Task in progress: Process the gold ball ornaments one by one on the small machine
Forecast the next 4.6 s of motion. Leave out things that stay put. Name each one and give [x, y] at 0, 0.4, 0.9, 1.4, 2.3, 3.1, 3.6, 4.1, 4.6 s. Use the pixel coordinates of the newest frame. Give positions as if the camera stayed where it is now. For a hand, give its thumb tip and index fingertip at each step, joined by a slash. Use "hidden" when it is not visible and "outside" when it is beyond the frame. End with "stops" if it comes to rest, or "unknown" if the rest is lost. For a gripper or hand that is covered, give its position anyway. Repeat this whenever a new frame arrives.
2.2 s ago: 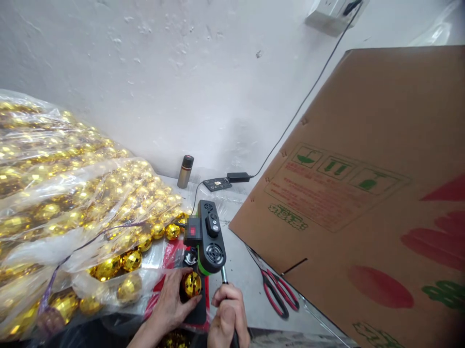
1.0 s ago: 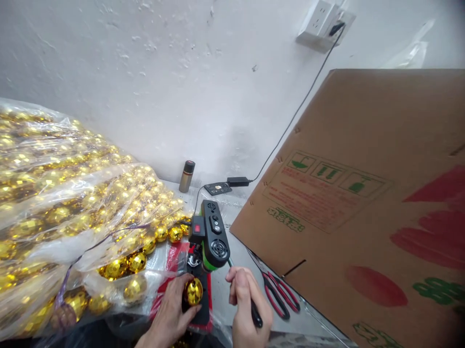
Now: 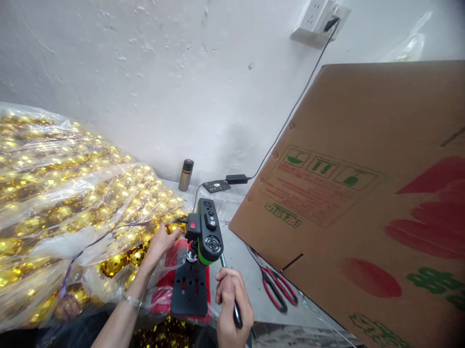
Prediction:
gold faceted ball ornament: [172, 229] [182, 292] [187, 276] [192, 281] [193, 281] [194, 281] [196, 280] hidden hidden
drill press lever with black grip: [232, 295] [237, 281] [236, 287] [234, 294] [228, 299] [228, 300] [238, 291] [230, 295] [228, 296]
left hand: [177, 227]/[170, 225] [179, 295]/[177, 278] [187, 279]/[183, 265] [189, 289]/[188, 270] [189, 292]/[189, 271] [190, 291]/[190, 271] [191, 290]/[191, 269] [172, 267]/[180, 253] [165, 236]/[169, 225]
right hand: [225, 279]/[212, 293] [230, 260]/[217, 279] [228, 269]/[216, 285] [226, 277]/[214, 288] [223, 290]/[209, 305] [223, 290]/[212, 305] [228, 272]/[216, 287] [225, 281]/[210, 299] [223, 282]/[210, 301]

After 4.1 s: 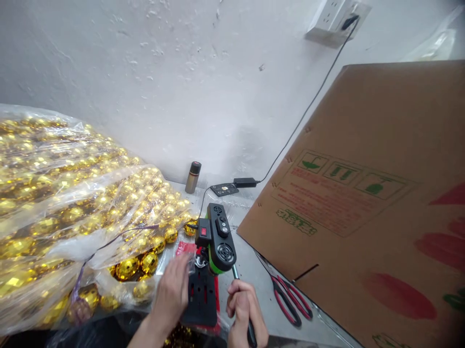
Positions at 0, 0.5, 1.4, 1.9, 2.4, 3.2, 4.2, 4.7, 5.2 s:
gold faceted ball ornament: [171, 236] [174, 234] [199, 287] [203, 285] [203, 287] [203, 286] [203, 288] hidden hidden
gold faceted ball ornament: [158, 245] [158, 245] [158, 245] [158, 245] [158, 245] [158, 245] [158, 245] [169, 249] [180, 253]
drill press lever with black grip: [244, 308] [242, 309] [251, 304] [251, 307] [242, 312] [240, 312] [251, 305] [244, 305] [252, 298]
left hand: [179, 273]/[188, 257] [173, 239]/[176, 228] [196, 292]/[192, 271] [198, 295]/[199, 276] [199, 299]/[199, 276] [199, 299]/[200, 277] [200, 298]/[201, 274] [169, 241]/[173, 237] [176, 245]/[173, 240]
right hand: [238, 293]/[222, 311] [236, 294]/[223, 313] [243, 282]/[229, 296] [242, 286]/[229, 300] [238, 299]/[224, 314] [234, 303]/[221, 318] [242, 285]/[228, 297] [239, 290]/[224, 300] [245, 276]/[231, 296]

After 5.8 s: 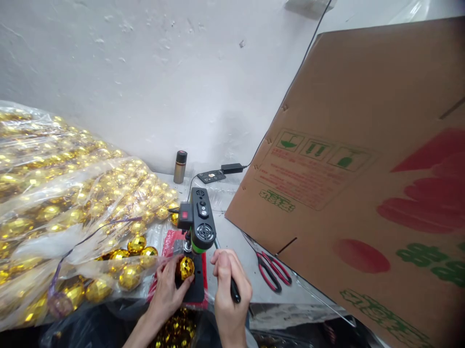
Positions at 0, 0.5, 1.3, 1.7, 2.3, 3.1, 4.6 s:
gold faceted ball ornament: [149, 257] [149, 257] [149, 257] [149, 257] [149, 257] [151, 255] [182, 267]
drill press lever with black grip: [228, 276] [226, 279] [221, 285] [221, 285] [216, 284] [223, 281] [227, 276]
left hand: [184, 273]/[181, 257] [190, 275]/[189, 256] [189, 280]/[190, 259] [190, 280]/[190, 258] [192, 279]/[193, 259] [148, 246]/[154, 248] [182, 276]/[181, 255]
right hand: [222, 255]/[208, 272] [219, 264]/[207, 278] [217, 279]/[205, 292] [217, 278]/[206, 291] [212, 283]/[200, 291] [218, 267]/[205, 284] [221, 259]/[208, 275]

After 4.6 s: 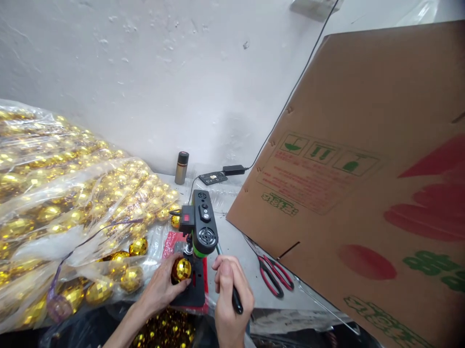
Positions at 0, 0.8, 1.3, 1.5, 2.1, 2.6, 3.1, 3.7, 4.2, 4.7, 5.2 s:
gold faceted ball ornament: [182, 270] [190, 273] [190, 275] [190, 275] [190, 274] [192, 271] [190, 287] hidden hidden hidden hidden
gold faceted ball ornament: [138, 247] [138, 247] [138, 247] [138, 247] [138, 247] [138, 247] [138, 247] [154, 244] [180, 274] [185, 270] [190, 273]
drill press lever with black grip: [230, 282] [229, 284] [223, 290] [223, 291] [222, 292] [215, 290] [229, 284] [224, 286] [231, 278] [230, 282] [230, 287]
left hand: [182, 279]/[181, 257] [194, 281]/[191, 263] [191, 283]/[191, 267] [191, 284]/[191, 266] [191, 284]/[191, 265] [192, 280]/[192, 262] [187, 315]/[184, 272] [154, 249]/[154, 233] [183, 280]/[184, 260] [185, 280]/[188, 265] [191, 282]/[191, 266]
right hand: [223, 264]/[210, 280] [222, 267]/[210, 279] [219, 286]/[204, 298] [219, 285]/[204, 299] [220, 285]/[207, 299] [211, 289]/[199, 295] [223, 264]/[210, 278] [219, 272]/[207, 289] [223, 257]/[213, 276] [222, 263]/[210, 279] [223, 271]/[208, 285]

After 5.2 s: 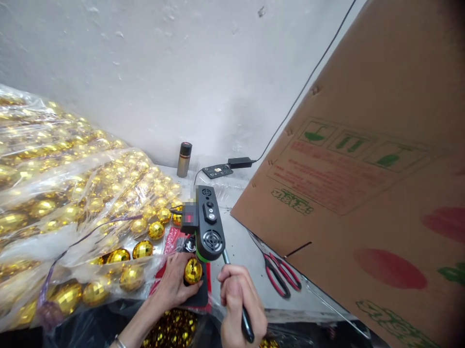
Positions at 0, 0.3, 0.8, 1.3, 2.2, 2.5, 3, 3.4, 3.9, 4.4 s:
gold faceted ball ornament: [155, 230] [155, 230] [155, 230] [155, 230] [155, 230] [155, 230] [162, 229] [168, 228] [180, 264] [189, 271]
drill press lever with black grip: [238, 298] [230, 298] [229, 298] [229, 300] [213, 292] [239, 280] [232, 294] [234, 291] [238, 287] [237, 291]
left hand: [193, 279]/[193, 262] [193, 280]/[194, 262] [194, 281]/[192, 265] [195, 280]/[195, 261] [196, 272]/[196, 253] [194, 284]/[194, 258] [153, 230]/[165, 220] [169, 232]/[167, 217] [183, 262]/[180, 250] [188, 275]/[189, 257]
right hand: [230, 279]/[213, 293] [226, 291]/[210, 304] [224, 291]/[208, 304] [225, 291]/[211, 304] [210, 293]/[201, 294] [231, 261]/[219, 276] [226, 273]/[211, 284] [227, 271]/[212, 283] [231, 262]/[217, 286] [232, 269]/[216, 290]

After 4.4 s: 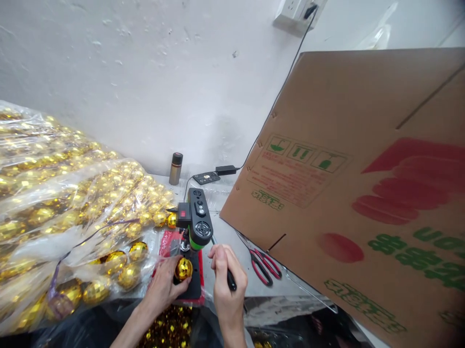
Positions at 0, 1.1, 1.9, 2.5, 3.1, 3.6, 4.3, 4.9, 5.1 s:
gold faceted ball ornament: [160, 218] [160, 218] [160, 218] [160, 218] [166, 219] [173, 255] [187, 265] stops
drill press lever with black grip: [224, 266] [218, 280] [208, 279] [222, 273] [221, 273] [226, 260] [226, 268] [219, 281] [219, 281]
left hand: [183, 275]/[183, 258] [185, 276]/[186, 258] [187, 273]/[187, 257] [175, 264]/[177, 249] [169, 223]/[163, 216] [169, 249]/[172, 246] [187, 273]/[186, 256] stops
right hand: [220, 249]/[208, 269] [213, 274]/[202, 286] [207, 279]/[196, 286] [214, 261]/[204, 274] [213, 262]/[201, 271] [220, 242]/[209, 263] [217, 252]/[207, 267] [215, 273]/[203, 286] [215, 273]/[202, 284]

